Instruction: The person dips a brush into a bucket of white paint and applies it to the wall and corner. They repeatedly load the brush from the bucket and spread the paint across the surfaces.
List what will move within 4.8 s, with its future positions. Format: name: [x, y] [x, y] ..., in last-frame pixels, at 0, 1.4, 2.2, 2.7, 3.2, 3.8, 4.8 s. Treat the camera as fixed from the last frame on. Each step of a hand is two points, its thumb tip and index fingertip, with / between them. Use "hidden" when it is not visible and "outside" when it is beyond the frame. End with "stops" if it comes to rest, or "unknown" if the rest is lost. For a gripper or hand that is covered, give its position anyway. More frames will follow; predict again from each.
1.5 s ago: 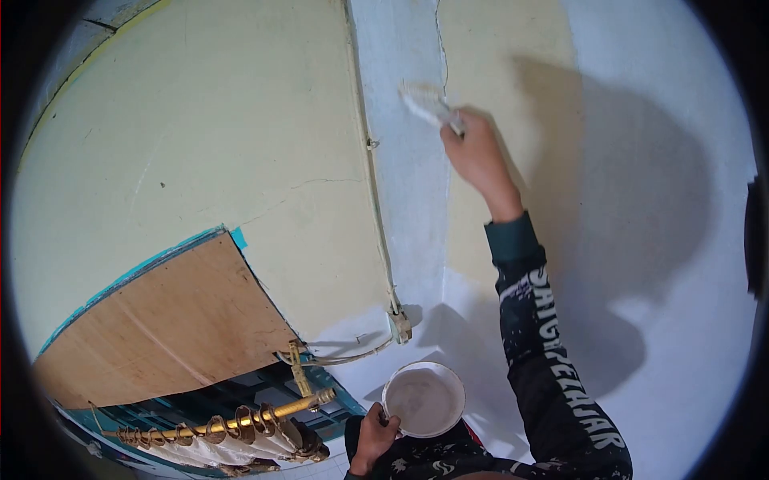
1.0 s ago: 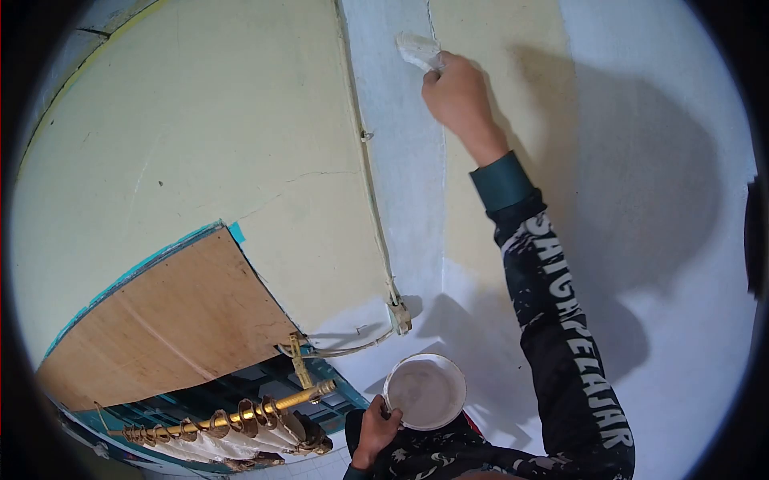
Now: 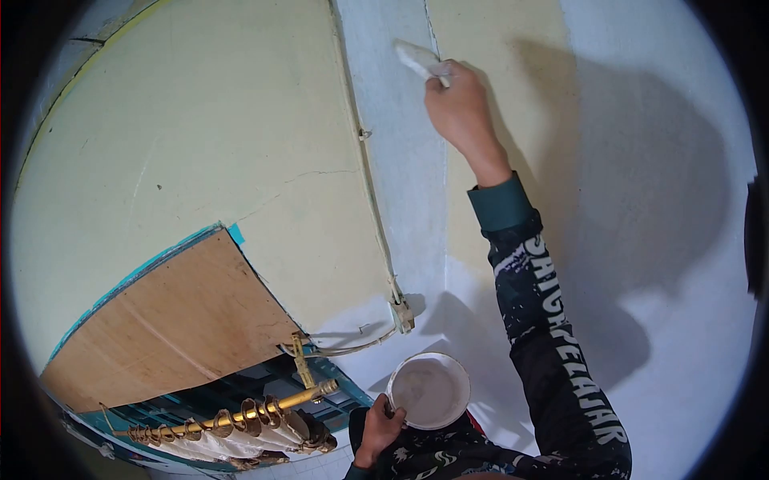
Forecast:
white paint brush: [424, 64] [437, 318] [428, 392] [440, 379] [429, 97] [408, 52] hidden
right hand: [433, 78]/[429, 65] [469, 332]/[462, 316] [437, 400]/[436, 400] [468, 375]/[470, 379] [460, 112]/[443, 128] [451, 34]/[434, 44] outside

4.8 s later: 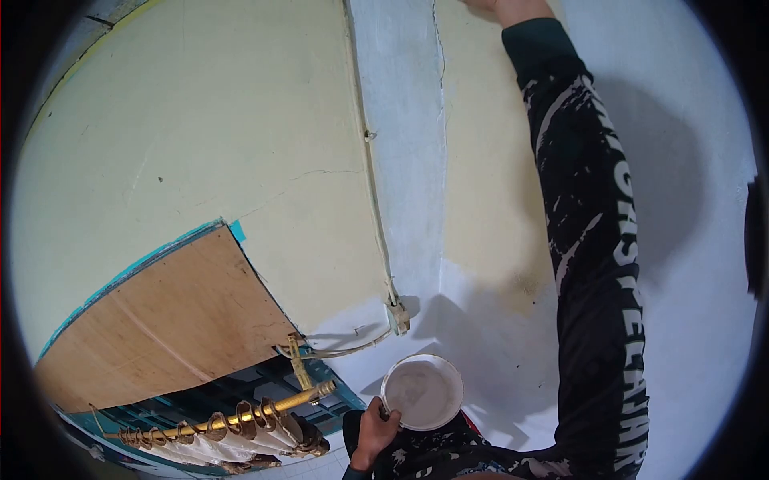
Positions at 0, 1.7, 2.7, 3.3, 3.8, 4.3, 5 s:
white paint brush: hidden hidden [429, 127] [396, 87] [421, 257] [436, 167] [436, 320]
right hand: outside outside [453, 129]/[446, 117] [412, 117]/[407, 94] [437, 268]/[430, 247] [443, 195]/[446, 176] [451, 333]/[447, 322]

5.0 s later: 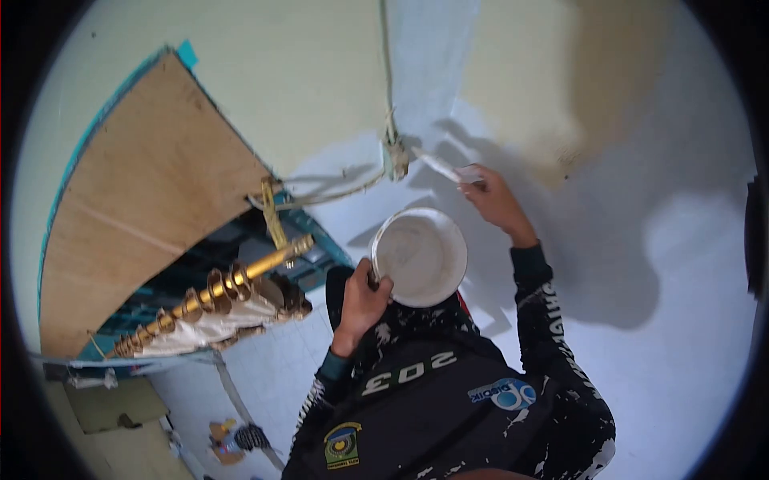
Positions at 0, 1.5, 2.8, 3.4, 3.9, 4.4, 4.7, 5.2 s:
white paint brush: [445, 169] [444, 247] [449, 243] [444, 14] hidden hidden hidden hidden
white paint bucket: [419, 257] [412, 249] [405, 249] [421, 253] [417, 258] stops
right hand: [461, 188]/[457, 174] [477, 253]/[475, 257] [481, 253]/[473, 254] [501, 74]/[483, 51] unknown

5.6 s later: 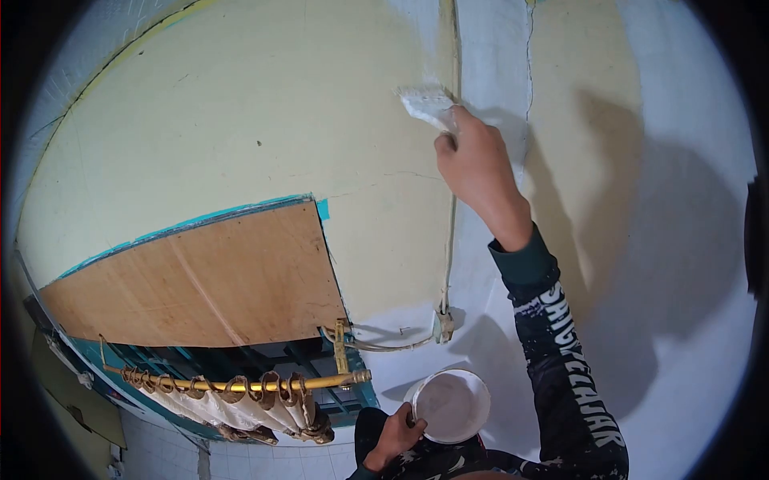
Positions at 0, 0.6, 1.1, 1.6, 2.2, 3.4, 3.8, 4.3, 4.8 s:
white paint brush: [433, 109] [426, 18] [439, 199] [431, 34] [454, 168] [450, 155] [428, 120] [433, 280] [424, 200]
right hand: [447, 126]/[453, 123] [437, 39]/[446, 28] [456, 218]/[459, 206] [448, 43]/[438, 52] [474, 197]/[468, 195] [470, 194]/[471, 172] [436, 157]/[439, 139] [447, 295]/[445, 279] [430, 242]/[432, 213]

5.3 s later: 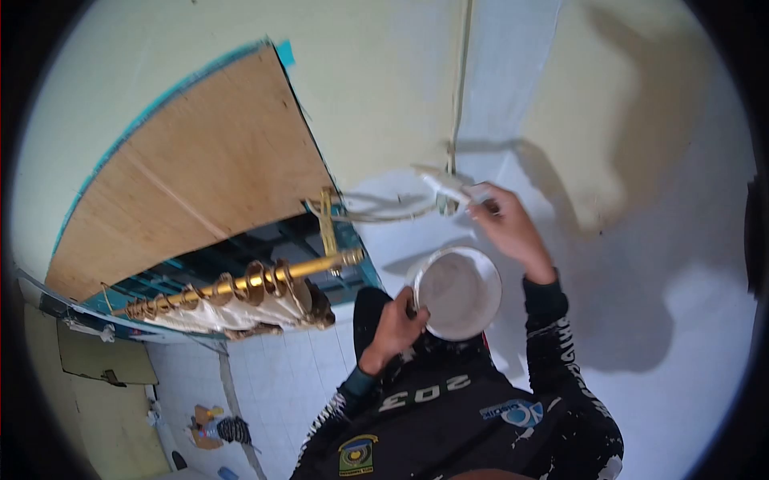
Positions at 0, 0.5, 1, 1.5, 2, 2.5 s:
white paint brush: [447, 187] [464, 289] [451, 289] [448, 295] [469, 287] [486, 279]
right hand: [471, 208]/[468, 191] [486, 304]/[480, 292] [461, 296]/[462, 296] [462, 301]/[462, 301] [496, 294]/[494, 295] [521, 293]/[510, 294]

